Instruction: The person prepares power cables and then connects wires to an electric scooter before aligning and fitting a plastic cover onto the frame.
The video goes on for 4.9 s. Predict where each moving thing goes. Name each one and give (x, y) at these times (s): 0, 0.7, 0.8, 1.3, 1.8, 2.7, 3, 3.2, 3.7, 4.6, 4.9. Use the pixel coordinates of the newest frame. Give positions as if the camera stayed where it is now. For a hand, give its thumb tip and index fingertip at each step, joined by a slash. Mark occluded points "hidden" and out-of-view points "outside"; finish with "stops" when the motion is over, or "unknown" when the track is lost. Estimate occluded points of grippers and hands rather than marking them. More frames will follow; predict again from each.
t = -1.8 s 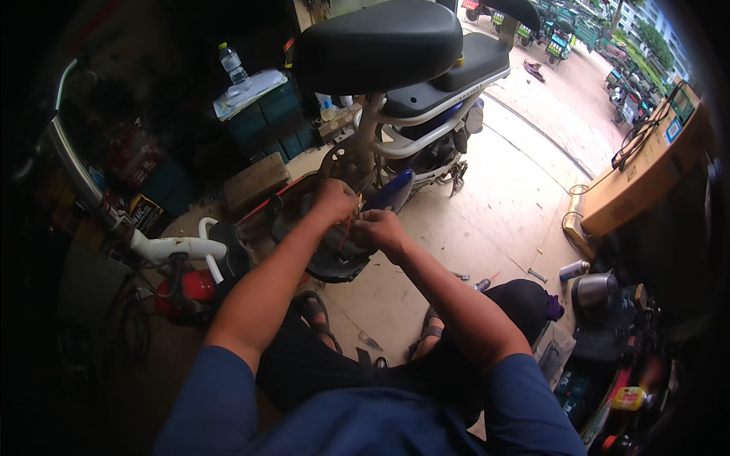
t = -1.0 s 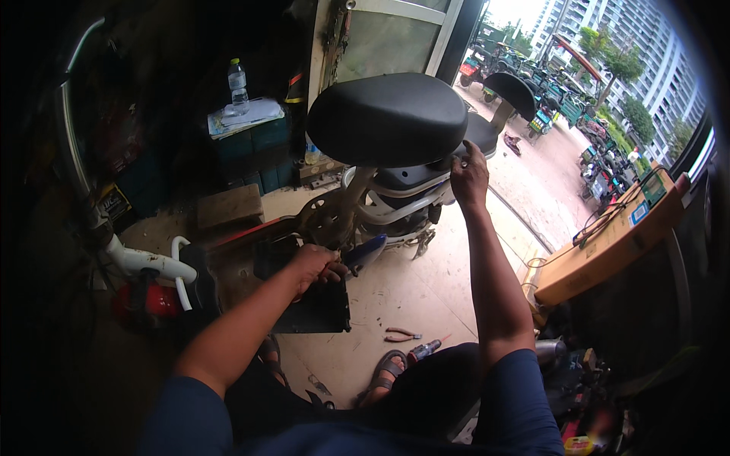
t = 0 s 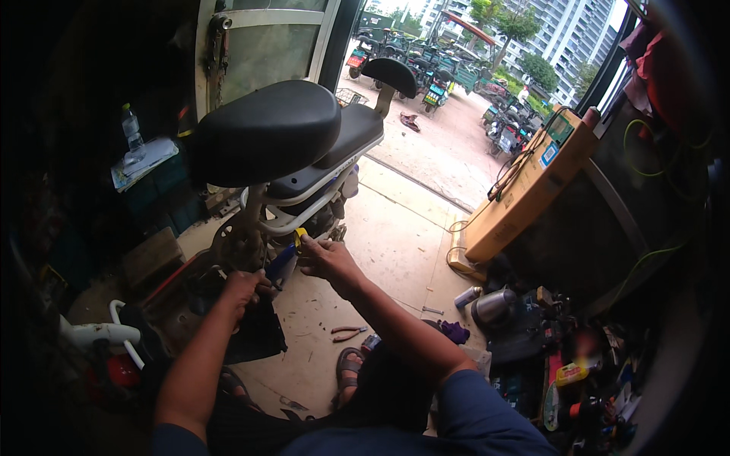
yellow electrical tape roll: (301, 237) (275, 259) (275, 260) (268, 292) (268, 285) (268, 290) (267, 287) (267, 288) (267, 286) (247, 277) (238, 272)
bundle of scooter power wires: (269, 285) (263, 283) (264, 284) (261, 284) (258, 286) (260, 289) (258, 289) (257, 288) (258, 283) (258, 284) (255, 279)
left hand: (264, 270)/(268, 282) (259, 276)/(262, 281) (258, 278)/(263, 283) (260, 280)/(267, 286) (257, 285)/(262, 284) (257, 286)/(261, 287) (252, 285)/(258, 286) (251, 285)/(257, 286) (256, 283)/(260, 283) (262, 284)/(254, 272) (249, 276)/(241, 269)
right hand: (306, 234)/(300, 249) (273, 272)/(274, 267) (273, 269)/(274, 268) (274, 299)/(271, 286) (275, 292)/(276, 280) (279, 294)/(281, 290) (277, 292)/(278, 285) (276, 292)/(277, 284) (277, 292)/(278, 285) (260, 281)/(261, 278) (261, 278)/(262, 270)

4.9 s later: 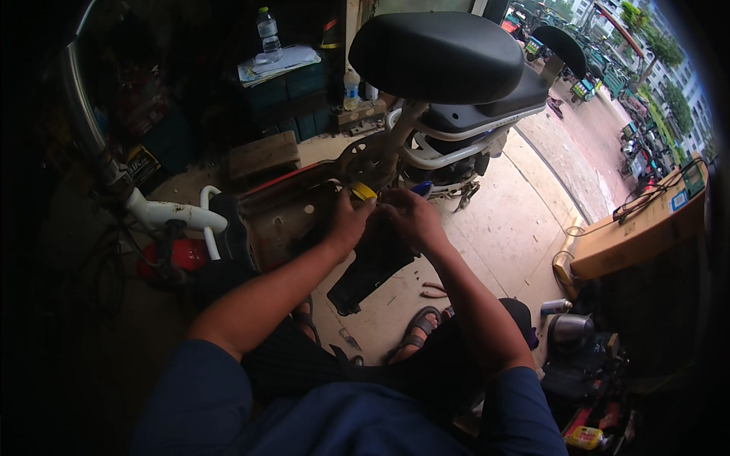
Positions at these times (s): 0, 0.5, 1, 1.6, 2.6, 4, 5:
yellow electrical tape roll: (363, 192) (355, 169) (364, 181) (366, 187) (382, 187) (381, 194) (375, 181)
bundle of scooter power wires: (379, 204) (374, 187) (377, 190) hidden (375, 195) (384, 183) (385, 193)
left hand: (373, 199)/(366, 190) (351, 167)/(352, 162) (357, 178)/(355, 164) (368, 192)/(366, 180) (365, 185)/(371, 180) (376, 188)/(377, 177) (379, 198)/(369, 172)
right hand: (386, 206)/(389, 198) (380, 212)/(387, 212) (374, 202)/(380, 195) (378, 204)/(381, 199) (385, 197)/(389, 189) (380, 201)/(388, 195) (381, 190)/(383, 187)

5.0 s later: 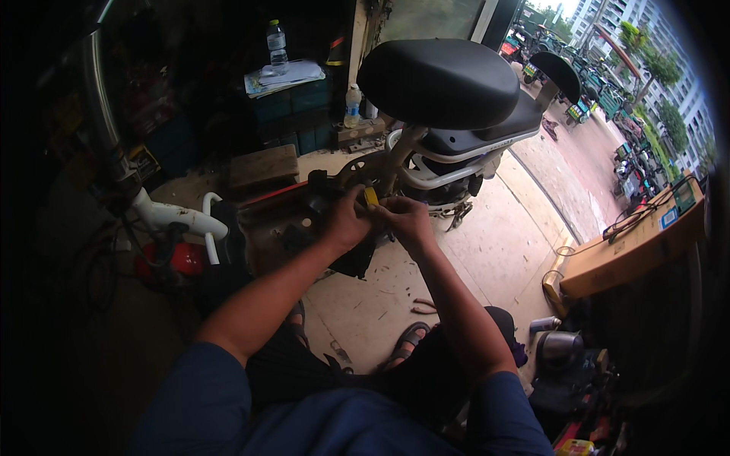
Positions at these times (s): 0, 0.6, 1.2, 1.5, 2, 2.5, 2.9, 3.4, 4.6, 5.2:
yellow electrical tape roll: (371, 198) (367, 207) (374, 209) (374, 206) (374, 202) (360, 206) (364, 207) (362, 208) (362, 211) hidden
left hand: (374, 215)/(364, 189) (365, 203)/(367, 197) (362, 205)/(367, 201) (364, 209)/(365, 195) (377, 217)/(367, 187) (359, 192)/(353, 190) (363, 193)/(361, 197) (363, 196)/(364, 200) (354, 205)/(351, 207) (346, 212)/(358, 206)
right hand: (376, 207)/(378, 204) (369, 220)/(374, 213) (376, 216)/(385, 210) (377, 214)/(380, 202) (380, 200)/(378, 201) (368, 221)/(367, 212) (370, 218)/(372, 212) (370, 220)/(376, 219) (361, 212)/(376, 224) (357, 198)/(365, 209)

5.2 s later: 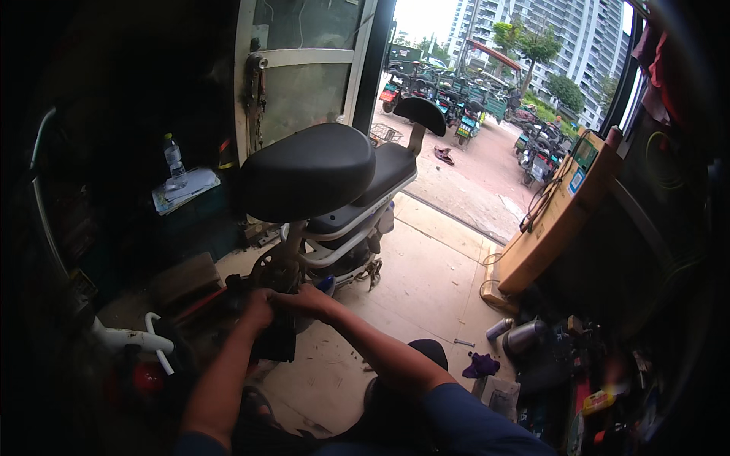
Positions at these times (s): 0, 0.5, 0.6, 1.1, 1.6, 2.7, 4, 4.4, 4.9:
yellow electrical tape roll: hidden hidden hidden hidden (253, 289) (206, 369) (324, 249) (310, 254) (301, 272)
left hand: (269, 304)/(277, 296) (280, 301)/(286, 302) (287, 299)/(291, 301) (281, 297)/(286, 303) (278, 295)/(279, 302) (285, 297)/(283, 305) (290, 299)/(289, 309) (289, 295)/(287, 307) (302, 293)/(301, 300)
right hand: (269, 292)/(282, 299) (276, 297)/(286, 305) (282, 297)/(289, 301) (280, 307)/(285, 308) (248, 307)/(240, 257) (272, 452)/(181, 335) (313, 285)/(309, 215) (306, 286)/(295, 229) (305, 304)/(278, 243)

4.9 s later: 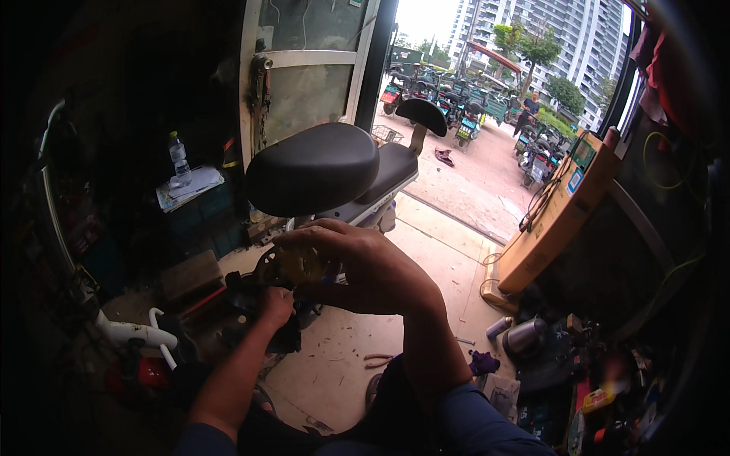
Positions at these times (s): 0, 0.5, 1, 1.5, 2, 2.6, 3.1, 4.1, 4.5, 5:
yellow electrical tape roll: (301, 262) (233, 291) (334, 198) (390, 152) hidden hidden hidden hidden hidden hidden
left hand: (294, 292)/(293, 299) (279, 294)/(276, 297) (279, 295)/(276, 296) (277, 296)/(275, 298) (277, 296)/(271, 302) (273, 293)/(269, 296) (267, 297)/(262, 303) (270, 292)/(268, 296) (236, 268)/(234, 268) (202, 263)/(197, 258)
right hand: (304, 292)/(281, 235) (248, 330)/(218, 232) (218, 362)/(162, 311) (379, 159)/(401, 134) (358, 176)/(360, 164) (347, 262)/(344, 245) (348, 336)/(338, 318) (345, 335)/(338, 318) (324, 324)/(333, 317) (325, 331)/(317, 321)

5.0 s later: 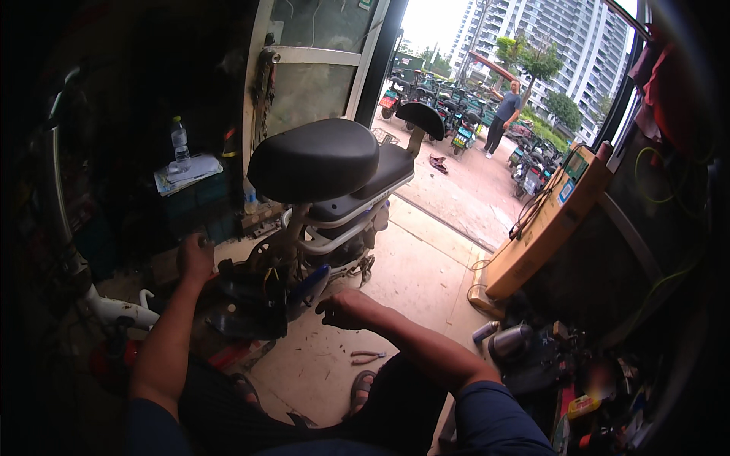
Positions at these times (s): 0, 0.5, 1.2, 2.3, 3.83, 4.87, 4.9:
black plastic scooter cover: (249, 311) (251, 311) (251, 311) (244, 310) (278, 273) (274, 278) (274, 277)
left hand: (209, 244)/(204, 238) (221, 258)/(215, 257) (228, 263)/(222, 267) (235, 275)/(226, 277) (254, 267)/(245, 237) (251, 257)/(240, 238) (251, 256)/(240, 237)
right hand: (327, 321)/(320, 310) (330, 330)/(321, 316) (333, 332)/(325, 317) (278, 318)/(284, 316) (269, 315)/(256, 320) (308, 280)/(308, 278) (307, 279)/(307, 276)

